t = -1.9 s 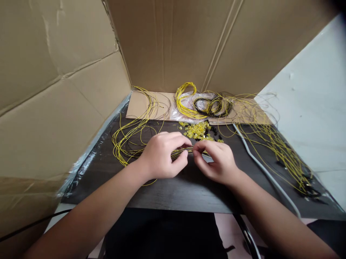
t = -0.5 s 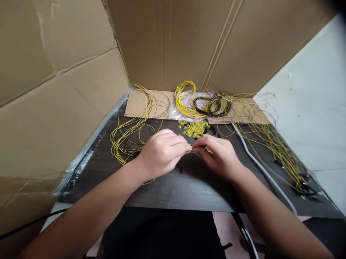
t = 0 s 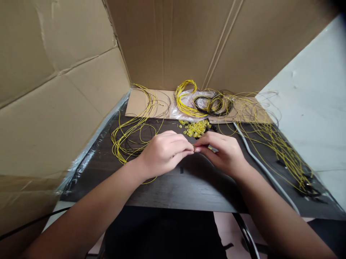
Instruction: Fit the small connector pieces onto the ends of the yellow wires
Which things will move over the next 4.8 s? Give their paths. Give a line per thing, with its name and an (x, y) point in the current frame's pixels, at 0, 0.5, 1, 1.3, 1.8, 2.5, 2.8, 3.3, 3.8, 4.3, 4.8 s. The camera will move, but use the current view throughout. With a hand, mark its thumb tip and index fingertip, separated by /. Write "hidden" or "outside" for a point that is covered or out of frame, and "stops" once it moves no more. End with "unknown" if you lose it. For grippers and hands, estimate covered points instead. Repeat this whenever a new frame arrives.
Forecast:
thin yellow wire: (194, 150) (193, 148) (192, 149) (193, 150) (192, 150) (194, 150) (194, 149) (194, 149) (196, 148) (188, 142) (192, 147)
left hand: (193, 152)/(193, 153) (191, 149)/(193, 148) (190, 152)/(198, 140) (190, 154)/(191, 149) (188, 151)/(190, 150) (187, 151)/(190, 152) (189, 154)/(192, 148) (188, 150)/(190, 150) (189, 151)/(193, 152) (185, 145)/(185, 146) (188, 150)/(187, 151)
right hand: (197, 150)/(195, 150) (198, 152)/(194, 150) (197, 153)/(197, 154) (196, 152)/(196, 154) (195, 151)/(196, 154) (196, 153)/(197, 156) (197, 150)/(198, 153) (196, 151)/(197, 153) (194, 149)/(198, 145) (227, 122)/(225, 118) (214, 130)/(215, 130)

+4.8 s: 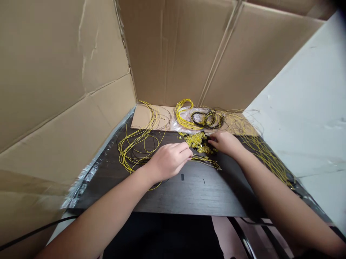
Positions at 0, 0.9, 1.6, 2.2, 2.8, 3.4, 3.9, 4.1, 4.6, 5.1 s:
thin yellow wire: (192, 155) (192, 155) (193, 149) (189, 148) (189, 150) (193, 151) (194, 153) stops
small black connector sleeve: hidden hidden (195, 148) (190, 148) (190, 149) (198, 150) (199, 151) (198, 153) stops
left hand: (189, 157)/(188, 159) (190, 157)/(189, 158) (190, 154)/(190, 153) (187, 151)/(188, 150) (186, 150)/(188, 150) (191, 153)/(192, 151) (192, 155)/(193, 154) (191, 155)/(192, 154) (192, 158)/(194, 157) (192, 158)/(194, 157)
right hand: (210, 141)/(211, 141) (206, 138)/(207, 138) (197, 155)/(194, 149) (192, 164)/(192, 147) (195, 161)/(189, 148) (202, 153)/(199, 146) (201, 153)/(199, 149) (200, 154)/(199, 152) (200, 151)/(202, 160) (199, 152)/(202, 161)

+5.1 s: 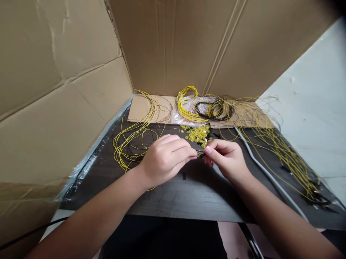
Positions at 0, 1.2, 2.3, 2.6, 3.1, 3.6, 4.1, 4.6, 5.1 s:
left hand: (194, 157)/(196, 156) (193, 158)/(196, 156) (193, 157)/(194, 154) (193, 156)/(200, 147) (198, 162)/(201, 146) (194, 155)/(194, 159) stops
right hand: (203, 149)/(206, 159) (202, 151)/(206, 161) (200, 152)/(203, 158) (200, 155)/(204, 160) (200, 159)/(203, 159) (201, 161)/(203, 156) (199, 162)/(201, 158) (199, 159)/(200, 156) (200, 159)/(200, 156)

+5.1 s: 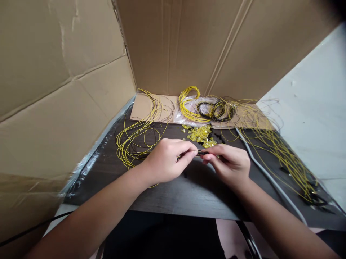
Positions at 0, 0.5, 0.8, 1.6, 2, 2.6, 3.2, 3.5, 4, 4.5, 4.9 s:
thin yellow wire: (198, 151) (196, 150) (183, 147) (203, 150) (207, 146) (208, 150) (206, 148) (203, 147) (193, 147) (201, 151) (201, 152)
small black connector sleeve: (203, 153) (201, 150) (200, 144) (199, 150) (197, 147) (201, 152) (193, 143) (190, 142) hidden hidden hidden
left hand: (195, 154)/(196, 157) (201, 154)/(203, 154) (200, 149)/(201, 146) (203, 155)/(206, 138) (201, 152)/(205, 145) (205, 159)/(214, 147) (199, 149)/(203, 141) (192, 144)/(196, 142) (179, 143)/(182, 140) (195, 157)/(198, 151) (195, 157)/(196, 154)
right hand: (202, 157)/(202, 155) (203, 154)/(199, 146) (200, 156)/(198, 144) (205, 153)/(203, 158) (210, 151)/(208, 147) (209, 155)/(209, 154) (211, 155)/(212, 154) (210, 156)/(210, 154) (202, 154)/(202, 153) (206, 158)/(205, 155) (206, 158)/(206, 155)

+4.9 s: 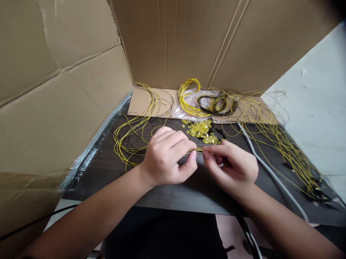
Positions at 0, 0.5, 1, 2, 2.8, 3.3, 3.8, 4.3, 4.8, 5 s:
right hand: (205, 155)/(204, 152) (200, 155)/(199, 148) (202, 155)/(198, 145) (201, 153)/(201, 148) (199, 153)/(199, 152) stops

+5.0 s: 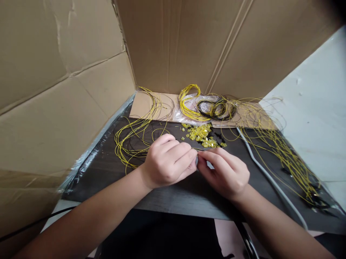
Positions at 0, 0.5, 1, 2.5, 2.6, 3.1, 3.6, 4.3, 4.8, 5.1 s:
thin yellow wire: (198, 150) (199, 150) (199, 151) (191, 145) (191, 145) (192, 144) (204, 144) (202, 145) (200, 150) (200, 148)
small black connector sleeve: hidden hidden hidden (176, 141) (176, 140) (182, 139) (198, 142) (198, 145) (197, 152) (198, 152)
left hand: (194, 156)/(195, 154) (194, 158)/(196, 151) (194, 155)/(195, 153) (178, 142)/(176, 140) (178, 142)/(177, 140) (182, 142)/(183, 142) (199, 146)/(203, 137) (200, 150)/(198, 141) (203, 161)/(196, 152) (202, 161)/(197, 153)
right hand: (200, 160)/(198, 156) (200, 160)/(198, 156) (200, 159)/(198, 156) (200, 150)/(200, 152) (200, 150)/(199, 152) (199, 149)/(199, 151) (211, 154)/(210, 148) (211, 153)/(210, 150) (203, 153)/(202, 154) (202, 149)/(200, 150)

